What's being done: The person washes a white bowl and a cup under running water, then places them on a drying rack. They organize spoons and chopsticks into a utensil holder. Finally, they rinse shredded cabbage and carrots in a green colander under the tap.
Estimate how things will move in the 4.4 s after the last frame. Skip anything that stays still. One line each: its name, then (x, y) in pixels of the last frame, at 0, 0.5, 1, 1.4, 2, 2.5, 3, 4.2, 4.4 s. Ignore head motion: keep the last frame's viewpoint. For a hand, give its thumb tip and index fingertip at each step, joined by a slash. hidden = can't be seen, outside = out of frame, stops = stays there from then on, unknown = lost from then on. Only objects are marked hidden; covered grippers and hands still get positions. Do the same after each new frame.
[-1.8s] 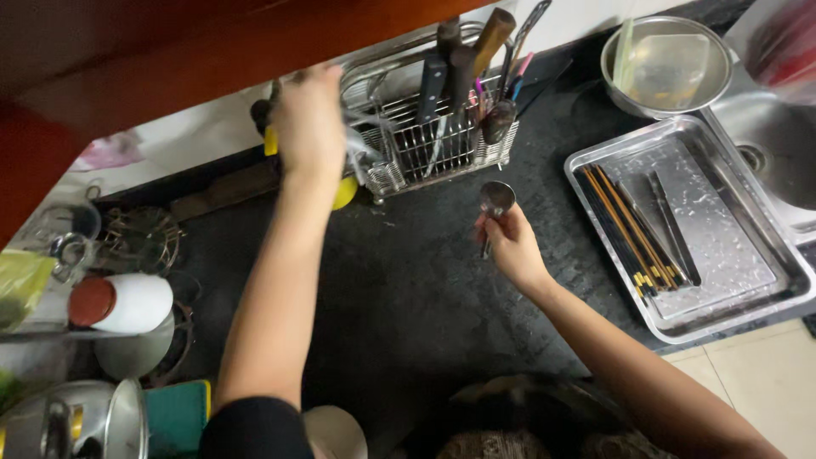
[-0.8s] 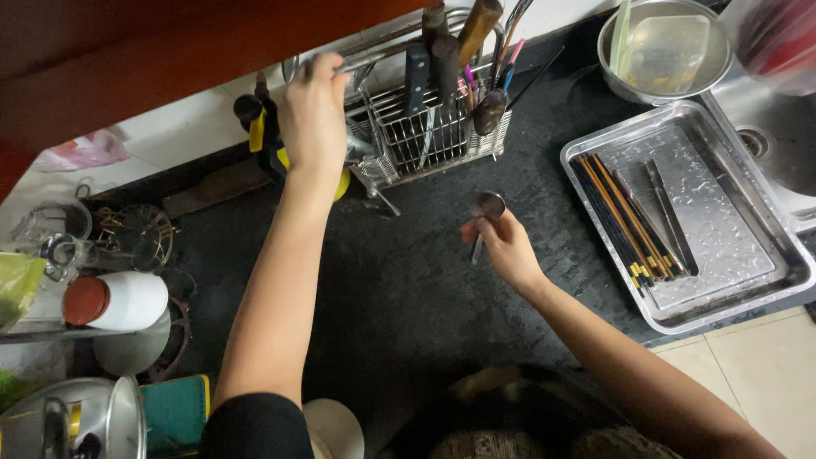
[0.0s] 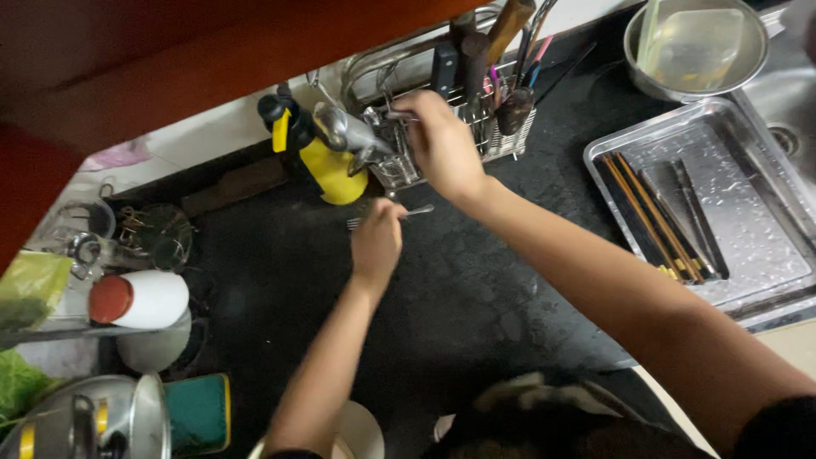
narrow metal tongs: (697, 219) (697, 219) (697, 219) (697, 219) (666, 242) (628, 200) (452, 238) (360, 134) (363, 135)
bundle of dark chopsticks: (653, 219) (653, 219) (653, 219) (653, 219) (653, 219) (653, 219) (653, 219) (576, 214) (571, 214)
left hand: (396, 216)/(400, 211) (355, 247)/(349, 229) (346, 239)/(345, 234) (361, 124)/(358, 124) (476, 227)/(475, 201) (516, 272)/(517, 244) (496, 317)/(510, 299) (400, 184)/(407, 156) (472, 263)/(470, 234)
right hand: (412, 132)/(402, 112) (431, 223)/(424, 206) (505, 271)/(499, 263) (540, 267)/(534, 254) (606, 210)/(642, 195) (610, 217)/(618, 210) (475, 245)/(466, 255) (564, 233)/(596, 212) (557, 228)/(587, 200)

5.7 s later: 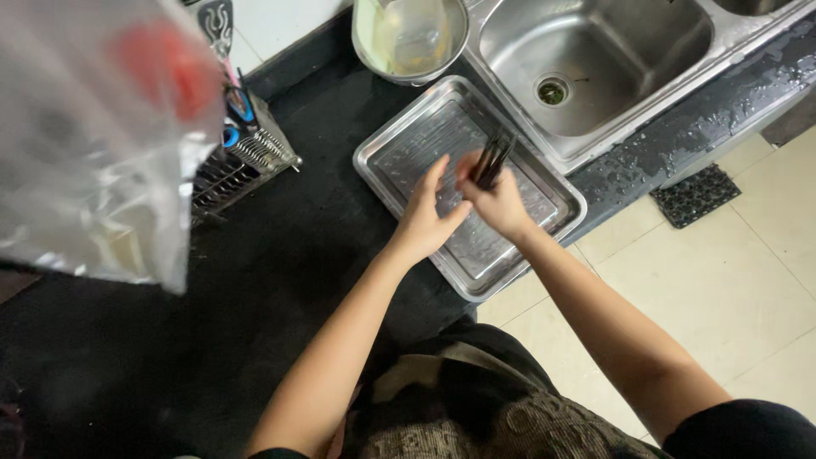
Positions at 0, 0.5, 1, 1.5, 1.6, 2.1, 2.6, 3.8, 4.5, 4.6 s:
bundle of dark chopsticks: (488, 168) (491, 175) (468, 204) (379, 111) (352, 124) (331, 141) (263, 150) (304, 142) (286, 151) (291, 152)
dark metal scoop: (282, 124) (282, 124) (282, 124) (282, 124) (244, 113) (64, 166) (24, 196) (68, 219) stops
blue-handled scissors: (237, 117) (237, 117) (237, 117) (237, 117) (237, 117) (237, 117) (237, 117) (53, 188) outside outside
left hand: (467, 209)/(445, 158) (499, 197)/(483, 161) (445, 214)/(424, 182) (299, 176)/(279, 165) (281, 156)/(256, 140) (97, 179)/(71, 153) (14, 200)/(6, 178) (99, 201)/(86, 203) outside outside
right hand: (460, 183)/(462, 174) (470, 195)/(470, 187) (454, 194)/(451, 189) (365, 94)/(367, 101) (343, 103)/(346, 111) (321, 118)/(323, 128) (253, 125)/(260, 126) (295, 120)/(300, 127) (273, 129)/(282, 134) (277, 130)/(285, 135)

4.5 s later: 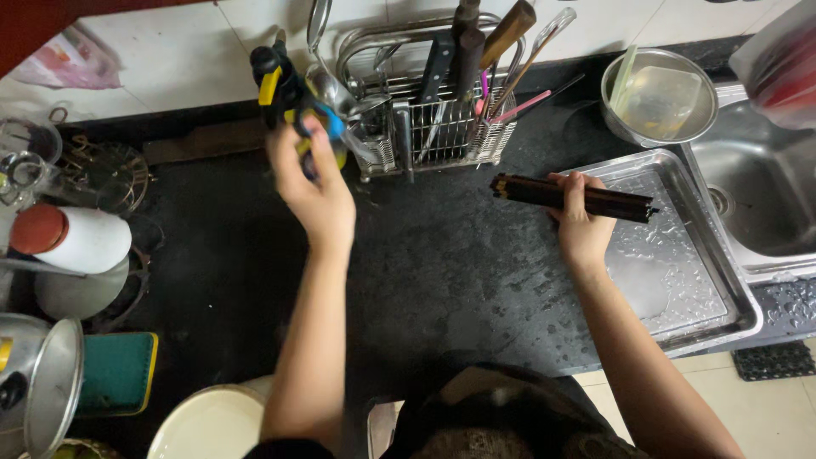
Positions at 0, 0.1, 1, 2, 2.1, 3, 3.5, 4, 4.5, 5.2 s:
bundle of dark chopsticks: (574, 198) (580, 202) (592, 123) (456, 109) (463, 106) (460, 88) (487, 65) (439, 77) stops
blue-handled scissors: (316, 134) (290, 105) (345, 120) (333, 109) stops
slotted metal serving tongs: (541, 45) (541, 45) (541, 45) (541, 45) (541, 45) (543, 27) (544, 16) (497, 45) (639, 78) (410, 47)
left hand: (317, 135)/(308, 125) (293, 109)/(288, 101) (394, 158)/(394, 124) (476, 168)/(450, 119) (468, 167)/(455, 114) (448, 210)/(455, 193) (447, 206)/(454, 192) (452, 214)/(459, 199) (458, 220)/(467, 204) (360, 218)/(353, 198)
right hand: (578, 176)/(564, 180) (582, 179)/(566, 182) (612, 99)/(596, 105) (476, 116)/(475, 97) (475, 122)/(473, 97) (451, 114)/(468, 73) (486, 70)/(493, 67) (482, 67)/(478, 48) (681, 73)/(691, 71) (443, 49)/(467, 32)

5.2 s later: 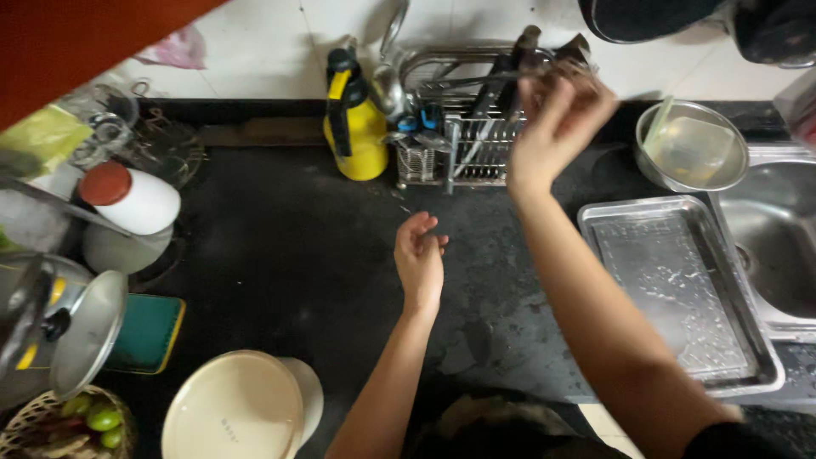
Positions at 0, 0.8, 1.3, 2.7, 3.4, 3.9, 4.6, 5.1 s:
rectangular steel tray: (680, 293) (680, 293) (680, 293) outside outside outside outside outside
left hand: (431, 235)/(427, 214) (471, 276)/(479, 267) (560, 352)/(550, 332) outside outside outside outside outside
right hand: (560, 85)/(582, 72) (495, 216)/(503, 191) (660, 427)/(671, 415) outside outside outside outside outside

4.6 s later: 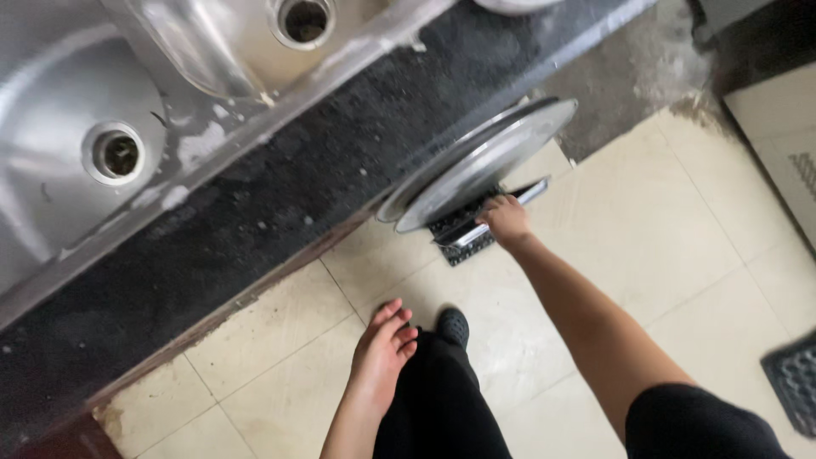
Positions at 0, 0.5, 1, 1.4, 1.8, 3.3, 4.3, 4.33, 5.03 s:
rectangular steel tray: (492, 215) (413, 227) stops
left hand: (398, 318)/(402, 302) (339, 398)/(359, 395) outside outside outside outside outside outside outside
right hand: (486, 221)/(479, 219) (420, 343)/(403, 324) outside outside outside outside outside outside outside

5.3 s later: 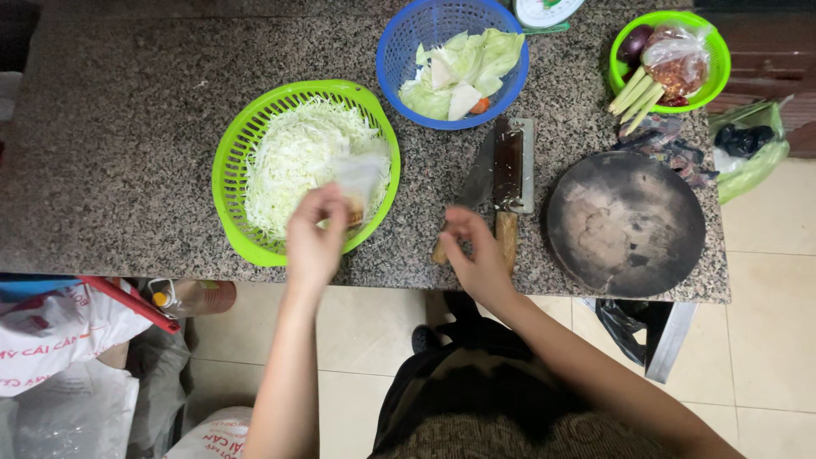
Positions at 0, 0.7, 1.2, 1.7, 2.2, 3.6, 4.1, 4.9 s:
white peeler grater: (356, 182) (522, 186) (522, 186) (522, 186) hidden hidden hidden hidden
green colander of shredded cabbage: (306, 171) (306, 166) (378, 250) outside outside outside outside outside
left hand: (344, 207)/(344, 193) (324, 231)/(334, 219) (370, 332)/(372, 313) (558, 432)/(566, 412) outside outside outside outside
right hand: (442, 240)/(449, 214) (502, 238)/(539, 224) (601, 325)/(595, 311) outside outside outside outside outside

